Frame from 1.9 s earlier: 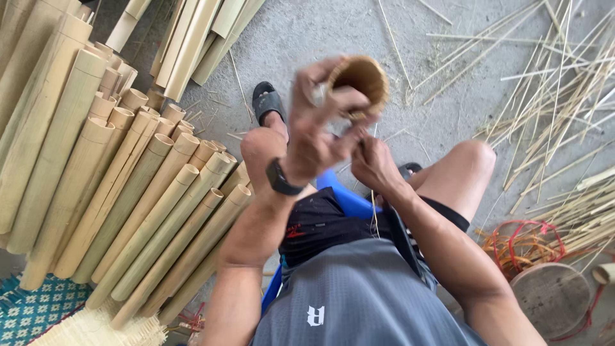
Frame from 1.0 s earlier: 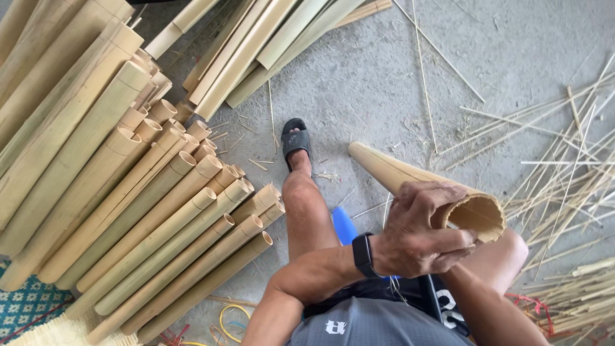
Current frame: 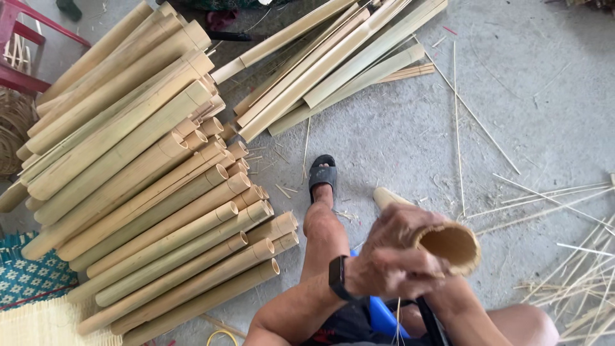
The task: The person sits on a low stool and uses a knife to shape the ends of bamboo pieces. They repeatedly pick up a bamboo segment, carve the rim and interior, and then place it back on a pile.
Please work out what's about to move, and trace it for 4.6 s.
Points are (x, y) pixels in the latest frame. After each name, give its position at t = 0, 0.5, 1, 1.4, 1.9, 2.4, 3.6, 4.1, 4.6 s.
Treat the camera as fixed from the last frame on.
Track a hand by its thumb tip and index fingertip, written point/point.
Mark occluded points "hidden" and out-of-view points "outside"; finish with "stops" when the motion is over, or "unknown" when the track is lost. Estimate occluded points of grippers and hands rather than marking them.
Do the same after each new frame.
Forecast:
long black-handled knife: (428, 315) (449, 335) (455, 334) (448, 325) (426, 333) hidden outside (528, 320) outside
pale bamboo segment: (423, 231) (412, 225) (459, 243) (473, 245) (477, 231) (475, 236) (526, 292) (537, 290) (463, 278)
split bamboo half: hidden hidden hidden hidden hidden (469, 224) (430, 139) (412, 183) (412, 183)
left hand: (450, 277)/(440, 265) (434, 249)/(423, 216) (452, 239)/(463, 228) (476, 255)/(498, 251) (499, 263)/(517, 252) (496, 262)/(526, 249) (451, 170)/(437, 131) (546, 321)/(567, 245) (461, 276)/(473, 270)
right hand: (393, 232)/(393, 231) (430, 288)/(429, 298) (439, 302)/(434, 314) (440, 295)/(435, 300) (406, 256)/(407, 260) (404, 255)/(410, 247) (527, 322)/(556, 292) (499, 287)/(525, 259) outside/(584, 328)

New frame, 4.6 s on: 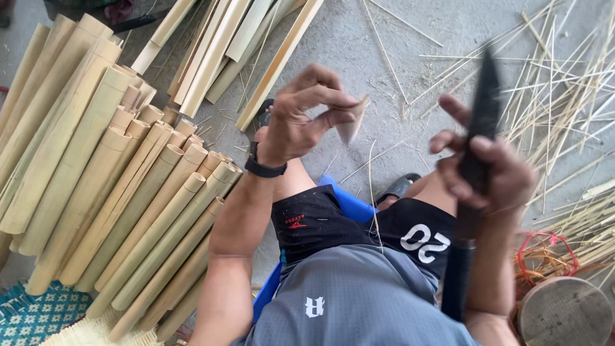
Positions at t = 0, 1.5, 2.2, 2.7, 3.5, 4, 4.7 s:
long black-handled knife: (473, 178) (369, 167) (371, 180) (365, 169) (368, 173) (373, 170) (375, 179)
pale bamboo segment: (352, 119) (341, 122) (352, 129) (342, 119) (355, 124) (357, 119) (366, 119)
left hand: (352, 120)/(353, 107) (345, 138)/(346, 127) (353, 143)/(357, 129) (346, 136)/(342, 125) (352, 143)/(355, 126) (352, 137)/(352, 125) (355, 142)/(361, 130)
right hand: (482, 138)/(440, 107) (362, 169)/(363, 118) (362, 181)/(373, 120) (355, 165)/(365, 110) (358, 177)/(380, 105) (359, 159)/(373, 112) (367, 179)/(390, 107)

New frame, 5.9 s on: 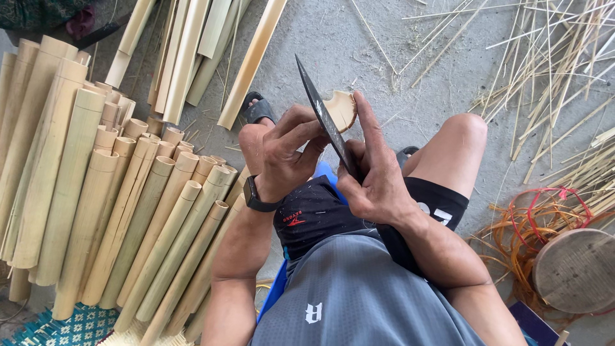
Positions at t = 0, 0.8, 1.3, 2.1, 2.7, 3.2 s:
right hand: (350, 175)/(369, 98) (352, 164)/(359, 92) (347, 170)/(367, 93) (347, 170)/(368, 96) (346, 170)/(366, 96) (343, 155)/(354, 90)

